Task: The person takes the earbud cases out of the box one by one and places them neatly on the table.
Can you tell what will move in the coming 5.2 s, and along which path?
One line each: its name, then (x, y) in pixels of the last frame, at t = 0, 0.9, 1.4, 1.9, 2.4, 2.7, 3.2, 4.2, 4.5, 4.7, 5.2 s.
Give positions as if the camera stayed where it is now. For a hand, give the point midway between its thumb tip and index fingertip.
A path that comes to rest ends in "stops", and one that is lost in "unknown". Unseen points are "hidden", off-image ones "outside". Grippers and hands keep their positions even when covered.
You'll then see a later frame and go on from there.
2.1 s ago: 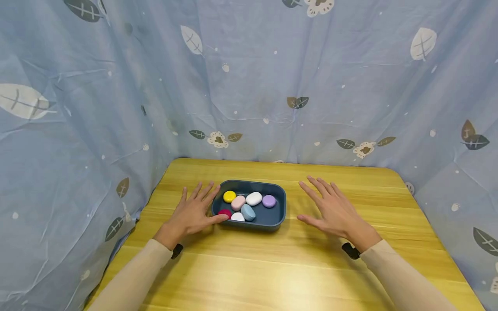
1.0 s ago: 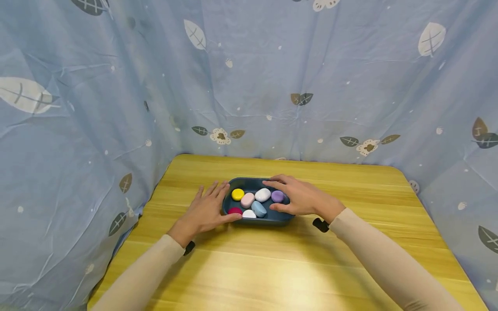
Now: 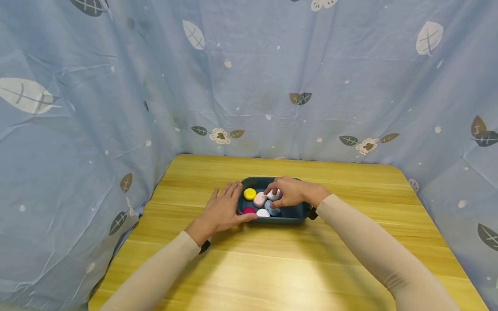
light blue oval earbud case: (272, 208) (272, 207) (273, 206) (277, 200) (291, 193) (301, 189) (320, 188) (323, 195) stops
right hand: (265, 202) (265, 208) (267, 208) (271, 199) (286, 192) (297, 189) (314, 188) (318, 196) (318, 192) (313, 186) (295, 186)

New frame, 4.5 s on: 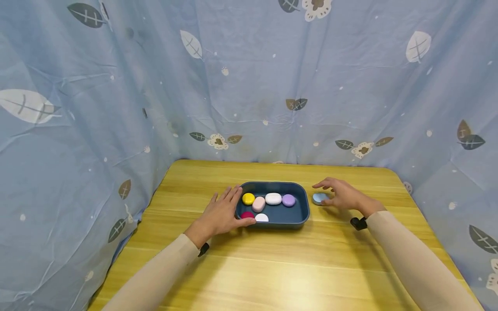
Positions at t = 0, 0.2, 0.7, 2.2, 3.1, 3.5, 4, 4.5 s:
white oval earbud case: (273, 199) (273, 199) (273, 199) (272, 202) (272, 200) (279, 191) (302, 186) (329, 187)
right hand: (315, 195) (311, 190) (292, 189) (267, 204) (267, 201) (275, 193) (297, 187) (325, 188)

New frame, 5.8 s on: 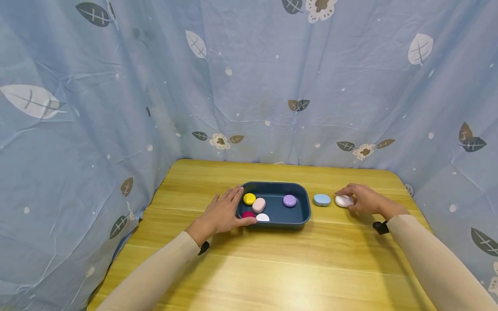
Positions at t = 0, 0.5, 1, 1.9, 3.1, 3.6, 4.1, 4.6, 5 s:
pink oval earbud case: (259, 205) (259, 205) (259, 205) (259, 205) (274, 194) (295, 186) (324, 179) (352, 185) (366, 195)
right hand: (339, 201) (321, 189) (283, 191) (256, 209) (270, 195) (295, 189) (321, 180) (348, 187) (361, 196)

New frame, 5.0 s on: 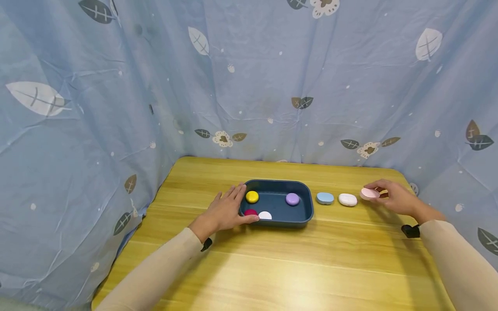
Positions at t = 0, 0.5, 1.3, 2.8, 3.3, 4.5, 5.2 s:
white round earbud case: (265, 216) (265, 216) (265, 216) (265, 216) (265, 216) (264, 213) (281, 199)
right hand: (365, 195) (367, 201) (360, 195) (269, 203) (262, 214) (262, 215) (278, 200)

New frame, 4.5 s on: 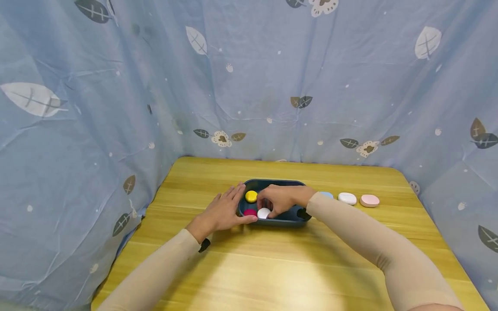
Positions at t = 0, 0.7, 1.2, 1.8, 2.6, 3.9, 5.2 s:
white round earbud case: (264, 213) (280, 199) (308, 195) (328, 208) (329, 213) stops
right hand: (261, 216) (277, 200) (305, 198) (326, 210) (325, 215) (266, 196) (249, 205)

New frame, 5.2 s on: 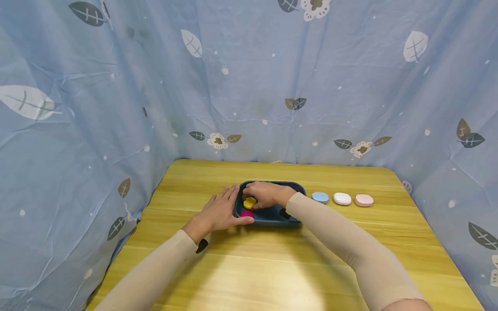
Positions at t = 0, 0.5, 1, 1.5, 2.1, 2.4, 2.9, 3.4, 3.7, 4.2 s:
yellow round earbud case: (249, 203) (254, 199) (271, 192) (305, 191) (340, 201) (349, 207) (346, 213) stops
right hand: (245, 206) (249, 202) (267, 196) (300, 195) (335, 205) (343, 210) (342, 215) (341, 212) (335, 202) (307, 191)

